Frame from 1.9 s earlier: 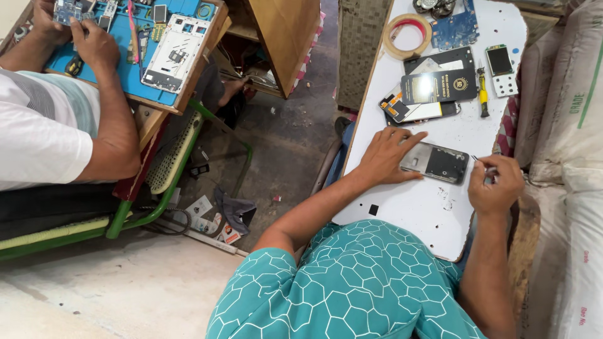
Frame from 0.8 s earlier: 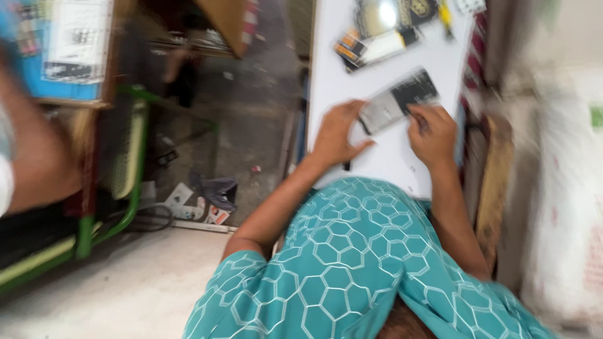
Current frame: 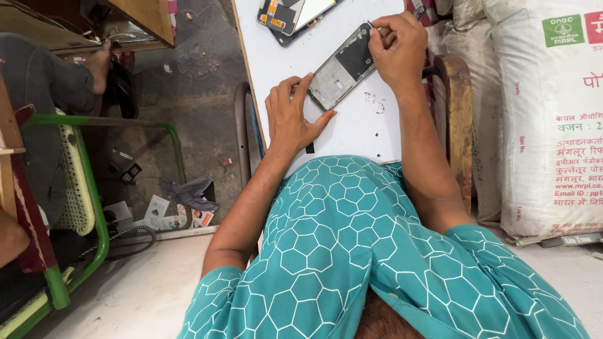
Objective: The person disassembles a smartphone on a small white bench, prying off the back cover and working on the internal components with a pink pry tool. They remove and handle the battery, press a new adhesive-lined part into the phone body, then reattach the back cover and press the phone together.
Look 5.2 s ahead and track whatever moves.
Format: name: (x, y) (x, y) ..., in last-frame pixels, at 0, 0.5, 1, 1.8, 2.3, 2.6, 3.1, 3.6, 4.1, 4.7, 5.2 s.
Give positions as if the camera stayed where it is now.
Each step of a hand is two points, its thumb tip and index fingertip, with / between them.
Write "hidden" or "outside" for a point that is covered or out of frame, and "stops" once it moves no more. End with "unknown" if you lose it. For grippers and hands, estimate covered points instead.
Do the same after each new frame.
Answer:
grey and black smartphone frame: (344, 66) (345, 68) (345, 66) (346, 65) (343, 67) (346, 65) (351, 61) (345, 60) (347, 65) (356, 65) (358, 61)
small metal scraper blade: (371, 25) (372, 28) (366, 24) (368, 31) (346, 42) (333, 48) (349, 46) (365, 43) (373, 42) (327, 57) (325, 66)
left hand: (333, 116)/(310, 75) (337, 116)/(314, 77) (334, 110)/(311, 71) (335, 112)/(313, 74) (335, 109)/(311, 60) (336, 107)/(313, 59) (326, 96)/(326, 71) (320, 85)/(318, 74) (318, 89)/(320, 70) (326, 96)/(326, 70) (329, 98)/(329, 71)
right hand: (373, 30)/(375, 24) (375, 31)/(376, 28) (371, 29)/(373, 25) (373, 29)/(376, 28) (353, 40)/(356, 41) (336, 54)/(338, 52) (350, 53)/(352, 49) (367, 49)/(369, 47) (378, 49)/(380, 51) (334, 58)/(336, 54) (331, 68)/(328, 66)

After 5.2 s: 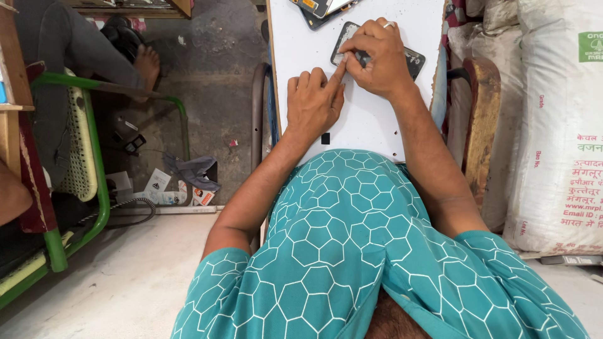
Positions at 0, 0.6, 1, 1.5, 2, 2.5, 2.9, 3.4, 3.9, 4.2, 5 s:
small metal scraper blade: (341, 54) (336, 55) (343, 41) (355, 20) (351, 25) (352, 27) (346, 31) (341, 42) (351, 25) (358, 14) (494, 51)
left hand: (342, 87)/(346, 59) (344, 97)/(346, 73) (347, 88)/(348, 68) (347, 87)/(350, 67) (347, 88)/(349, 69) (346, 91)/(349, 70) (342, 89)/(339, 60) stops
right hand: (347, 56)/(345, 54) (342, 57)/(342, 55) (349, 40)/(350, 37) (356, 27)/(360, 23) (355, 30)/(356, 28) (355, 32)/(357, 31) (350, 34)/(352, 32) (345, 43)/(347, 41) (351, 26)/(360, 30) (362, 20)/(366, 23) (491, 58)/(484, 64)

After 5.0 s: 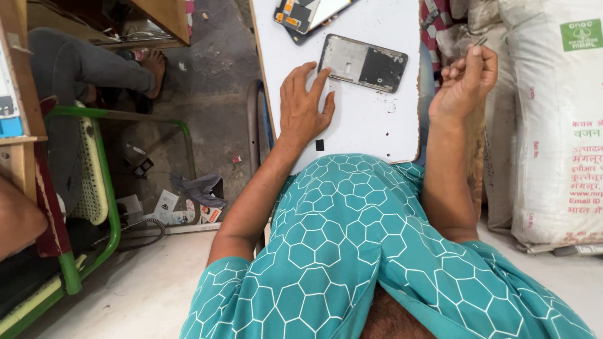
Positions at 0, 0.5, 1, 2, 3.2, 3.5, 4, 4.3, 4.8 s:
grey and black smartphone frame: (363, 64) (360, 63) (356, 63) (337, 74) (345, 79) (342, 72) (353, 90) stops
small metal scraper blade: (480, 42) (462, 51) (428, 62) hidden (364, 82) (337, 105) (358, 94) (371, 87) (336, 64)
left hand: (330, 95)/(326, 69) (327, 95)/(321, 60) (322, 95)/(316, 61) (358, 78)/(323, 22) (356, 84)/(329, 30) (352, 77)/(312, 33) (346, 104)/(320, 62) (331, 108)/(318, 84) (338, 107)/(323, 80)
right hand: (477, 49)/(471, 56) (462, 54)/(458, 58) (430, 60)/(426, 65) (421, 49)/(422, 52) (367, 85)/(370, 81) (342, 112)/(344, 109) (368, 97)/(371, 95) (370, 90)/(372, 86) (339, 68)/(340, 64)

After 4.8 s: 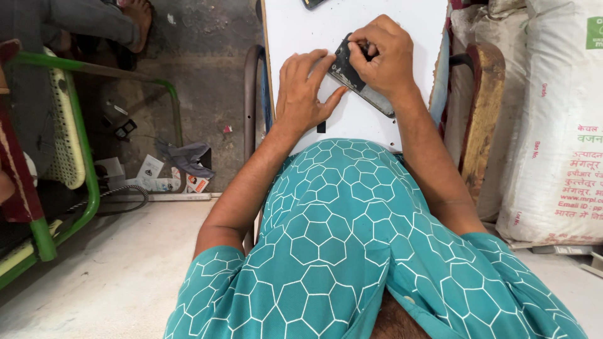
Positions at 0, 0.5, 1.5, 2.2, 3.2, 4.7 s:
small metal scraper blade: (349, 40) (352, 36) (358, 30) (350, 52) (340, 59) (337, 61)
left hand: (345, 90)/(331, 57) (346, 89)/(329, 63) (345, 88)/(330, 62) (343, 85)/(322, 70) (337, 79)/(326, 64) (330, 72)/(326, 66)
right hand: (352, 44)/(353, 39) (351, 46)/(353, 42) (361, 33)/(365, 34) (353, 55)/(355, 52) (342, 60)/(345, 62) (340, 62)/(343, 61)

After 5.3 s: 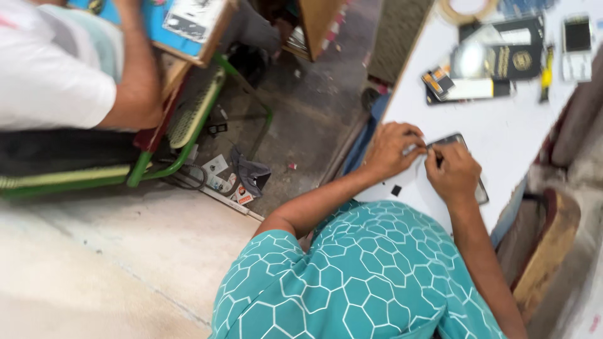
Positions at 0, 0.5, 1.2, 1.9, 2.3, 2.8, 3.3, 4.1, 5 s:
grey and black smartphone frame: (457, 169) (459, 167) (459, 168) (461, 166) (466, 165) (462, 161) (470, 149) (476, 148) (476, 148)
small metal scraper blade: (431, 150) (429, 148) (429, 147) hidden hidden hidden (477, 175) (514, 126) (517, 124)
left hand: (423, 152)/(421, 148) (422, 148)/(422, 145) (423, 151)/(423, 145) (423, 152)/(440, 136) (433, 169)/(439, 136) (433, 174)/(439, 136) (434, 153)/(432, 128) (407, 190)/(415, 166) unknown
right hand: (431, 151)/(435, 150) (430, 149)/(432, 144) (431, 150)/(432, 146) (434, 147)/(433, 143) (440, 151)/(435, 147) (452, 172)/(448, 166) (480, 177)/(480, 172) (512, 135)/(518, 131) (543, 180)/(543, 174)

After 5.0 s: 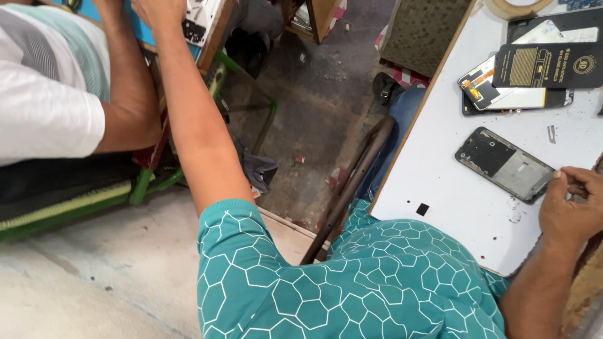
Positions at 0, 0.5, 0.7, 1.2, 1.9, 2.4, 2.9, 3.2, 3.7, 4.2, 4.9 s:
grey and black smartphone frame: (505, 165) (505, 165) (505, 165) (505, 165) (503, 158) (496, 169) (515, 161) (518, 160) (510, 161) (508, 157) (511, 155)
pink toothbrush: hidden outside outside outside outside (545, 197) (488, 170) (487, 167) (568, 178) (570, 176) (600, 170)
right hand: (563, 184)/(564, 178) (539, 174)/(543, 170) (538, 173)/(542, 169) (566, 161)/(568, 155) (561, 186)/(563, 164) (531, 225)/(551, 206) (478, 198)/(485, 174) (479, 194)/(485, 170) (550, 206)/(567, 188) (543, 202)/(553, 187) (555, 201)/(573, 181)

